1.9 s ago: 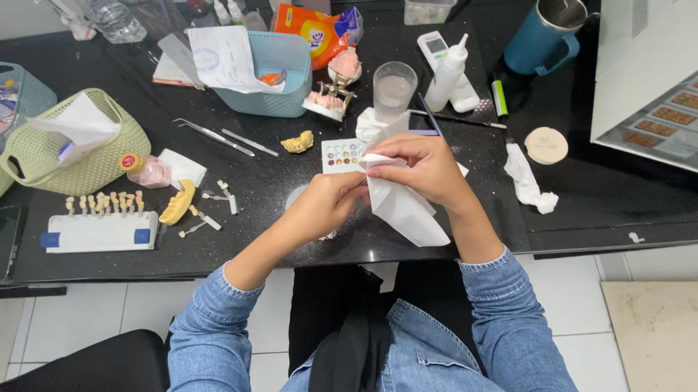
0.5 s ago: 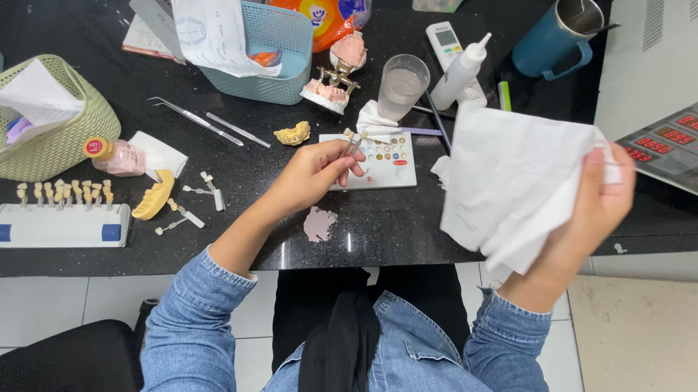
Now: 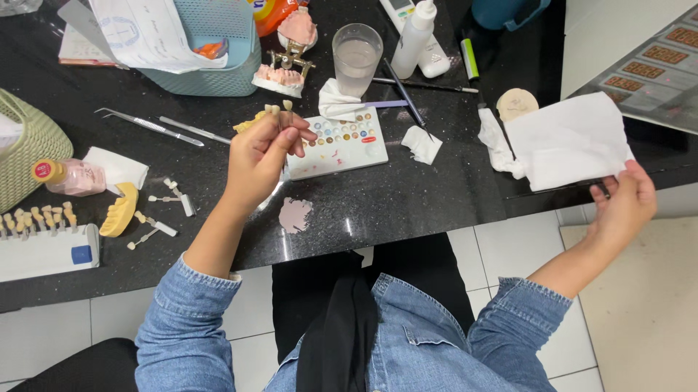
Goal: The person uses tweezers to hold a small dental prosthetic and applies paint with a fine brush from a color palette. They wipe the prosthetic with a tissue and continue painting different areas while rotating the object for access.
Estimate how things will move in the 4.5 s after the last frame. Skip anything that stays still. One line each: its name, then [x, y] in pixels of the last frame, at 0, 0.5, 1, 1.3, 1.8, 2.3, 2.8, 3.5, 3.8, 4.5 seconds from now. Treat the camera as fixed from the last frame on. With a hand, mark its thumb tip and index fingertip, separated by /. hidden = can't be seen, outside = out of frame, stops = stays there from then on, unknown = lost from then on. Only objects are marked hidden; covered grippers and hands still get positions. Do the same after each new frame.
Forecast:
curved metal locking tweezers: [273, 158] [314, 142] [318, 143] [320, 144] [323, 146] [328, 151] [329, 152] [188, 96] [184, 97] [198, 91]
small ivory dental prosthetic: [272, 109] [317, 122] [323, 124] [327, 125] [333, 127] hidden hidden [269, 136] stops
tooth shade tab on metal stem: [288, 112] [321, 131] [325, 132] [328, 133] [332, 134] [333, 145] [334, 145] [168, 48] [166, 52] [184, 59]
left hand: [293, 130]/[302, 135] [320, 145]/[333, 142] [330, 158]/[341, 152] [330, 158]/[341, 148] [328, 153]/[341, 149] [332, 160]/[345, 156] [333, 162]/[345, 159] [199, 79]/[210, 69] [189, 79]/[200, 68] [206, 84]/[217, 76]
right hand: [626, 175]/[629, 162] [503, 144]/[508, 133] [324, 145]/[324, 124] [325, 144]/[326, 128] [340, 119]/[337, 97] [326, 134]/[319, 121] [328, 133]/[319, 126] [347, 113]/[347, 109] [296, 150]/[287, 145] [259, 139]/[254, 133]

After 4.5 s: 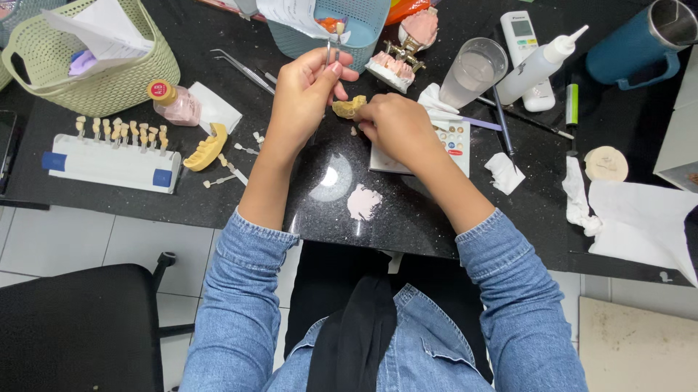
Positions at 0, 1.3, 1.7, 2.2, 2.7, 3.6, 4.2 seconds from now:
curved metal locking tweezers: [328, 71] [332, 114] [326, 118] [367, 154] [385, 161] [415, 136] [439, 230]
tooth shade tab on metal stem: [338, 39] [320, 53] [309, 54] [308, 130] [319, 151] stops
left hand: [339, 67]/[350, 62] [332, 70]/[340, 66] [322, 73]/[329, 68] [297, 132]/[298, 132] [309, 151]/[306, 147] [418, 151]/[422, 141] [445, 241]/[450, 227]
right hand: [359, 131]/[356, 123] [367, 130]/[370, 139] [330, 152]/[340, 145] [376, 179]/[385, 179] [399, 191]/[407, 188] [433, 227]/[434, 219] [438, 253]/[457, 210]

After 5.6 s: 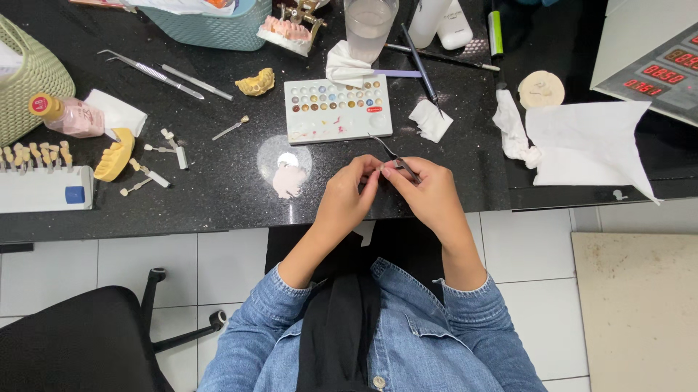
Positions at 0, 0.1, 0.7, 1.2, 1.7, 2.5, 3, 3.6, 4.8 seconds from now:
curved metal locking tweezers: [399, 163] [398, 162] [400, 168] [382, 197] [378, 199] [380, 200] [381, 206] stops
small ivory dental prosthetic: hidden hidden [363, 165] [355, 169] [354, 173] [356, 178] [356, 177] [354, 181] [352, 185]
left hand: [377, 175]/[375, 161] [374, 174]/[375, 162] [359, 169]/[366, 157] [349, 170]/[356, 162] [350, 174]/[358, 170] [352, 177]/[361, 173] [352, 177]/[361, 172] [351, 178]/[357, 175] [349, 183]/[356, 183]
right hand: [388, 172]/[389, 168] [387, 172]/[384, 168] [392, 178]/[389, 157] [389, 205]/[375, 208] [388, 204]/[374, 213] [389, 206]/[376, 217] [389, 209]/[370, 208] [388, 211]/[372, 217] [386, 212]/[366, 216]

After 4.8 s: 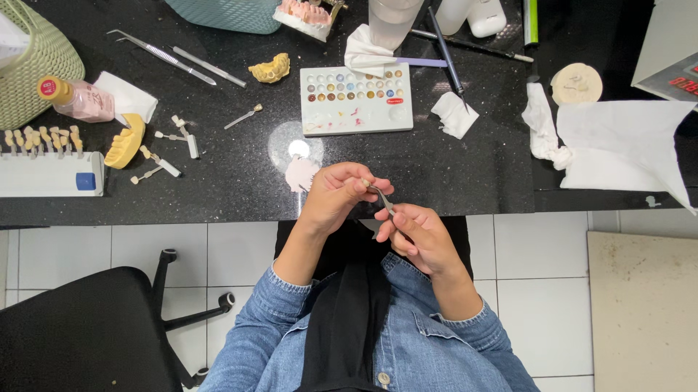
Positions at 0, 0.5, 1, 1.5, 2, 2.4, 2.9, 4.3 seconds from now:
left hand: [363, 180]/[370, 180] [360, 178]/[368, 177] [358, 177]/[365, 175] [358, 178]/[363, 175] [359, 178]/[363, 173] [358, 178]/[361, 173] [358, 178]/[362, 173] [357, 173]/[363, 167]

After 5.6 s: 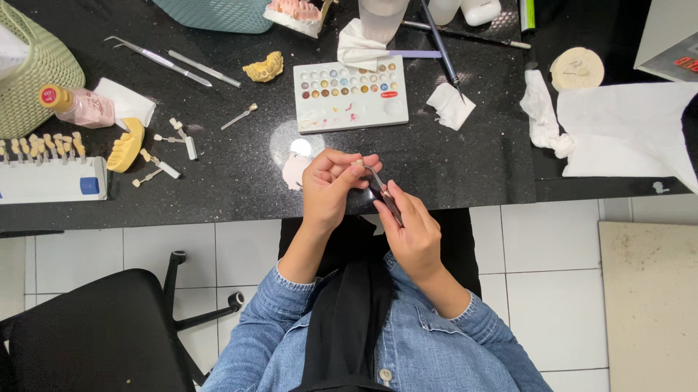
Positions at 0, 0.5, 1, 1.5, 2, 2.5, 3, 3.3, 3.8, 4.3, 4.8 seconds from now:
curved metal locking tweezers: [386, 194] [389, 187] [388, 190] [376, 161] [356, 133] [337, 116] [304, 70] [292, 85] [292, 91] [271, 80] [282, 90]
small ivory dental prosthetic: [360, 163] [363, 166] [363, 173] [348, 131] [326, 97] [306, 82] [277, 25] [279, 33] [283, 65] [254, 28] [274, 45]
dark blue fine paintbrush: [441, 44] [441, 44] [441, 44] [441, 44] [441, 44] [441, 44] [441, 44] [439, 34] [459, 31] [433, 9] [401, 24]
left hand: [357, 165]/[357, 159] [359, 173]/[366, 151] [359, 174]/[368, 161] [374, 167]/[383, 138] [356, 138]/[366, 126] [340, 119]/[347, 106] [317, 92]/[324, 74] [296, 103]/[301, 68] [293, 120]/[295, 86] [274, 92]/[277, 68] [284, 97]/[289, 84]
right hand: [383, 200]/[393, 181] [389, 196]/[398, 176] [388, 197]/[396, 178] [376, 174]/[384, 149] [359, 153]/[365, 125] [350, 141]/[359, 136] [335, 115]/[347, 99] [427, 54]/[438, 32] [440, 41]/[448, 24] [371, 5]/outside [344, 33]/[356, 20]

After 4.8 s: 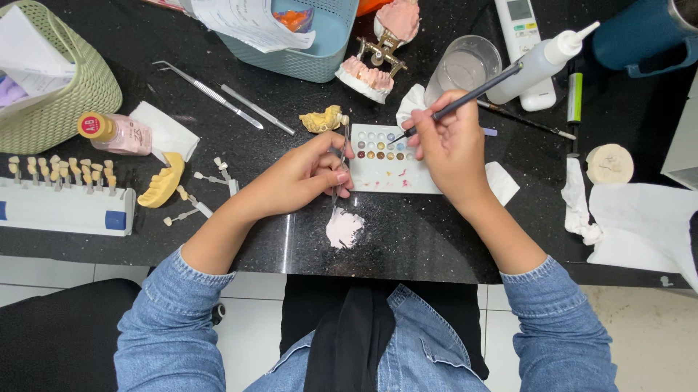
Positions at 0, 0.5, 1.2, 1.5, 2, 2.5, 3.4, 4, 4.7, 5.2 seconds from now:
curved metal locking tweezers: [341, 166] [334, 151] [337, 155] [337, 155] [337, 151] [338, 152] [336, 150] [335, 150] [334, 150] [340, 169]
small ivory dental prosthetic: [342, 119] [327, 101] [333, 104] [330, 103] [328, 99] [330, 100] [329, 100] [328, 100] [327, 98] [343, 119]
dark blue fine paintbrush: [460, 101] [446, 125] [568, 111] [594, 84] [490, 114] [476, 113] [488, 114] [501, 111] [504, 107] [464, 125]
left hand: [343, 175]/[350, 160] [339, 160]/[345, 142] [340, 162]/[347, 146] [338, 163]/[347, 144] [339, 159]/[346, 141] [340, 159]/[348, 141] [336, 158]/[345, 141] [336, 157]/[345, 141] [337, 159]/[343, 140] [344, 172]/[353, 157]
right hand: [418, 120]/[433, 109] [397, 141]/[411, 129] [508, 92]/[518, 91] [559, 71]/[557, 71] [448, 121]/[458, 119] [440, 119]/[453, 116] [449, 121]/[459, 119] [461, 112]/[469, 109] [464, 110]/[474, 106] [429, 132]/[440, 127]

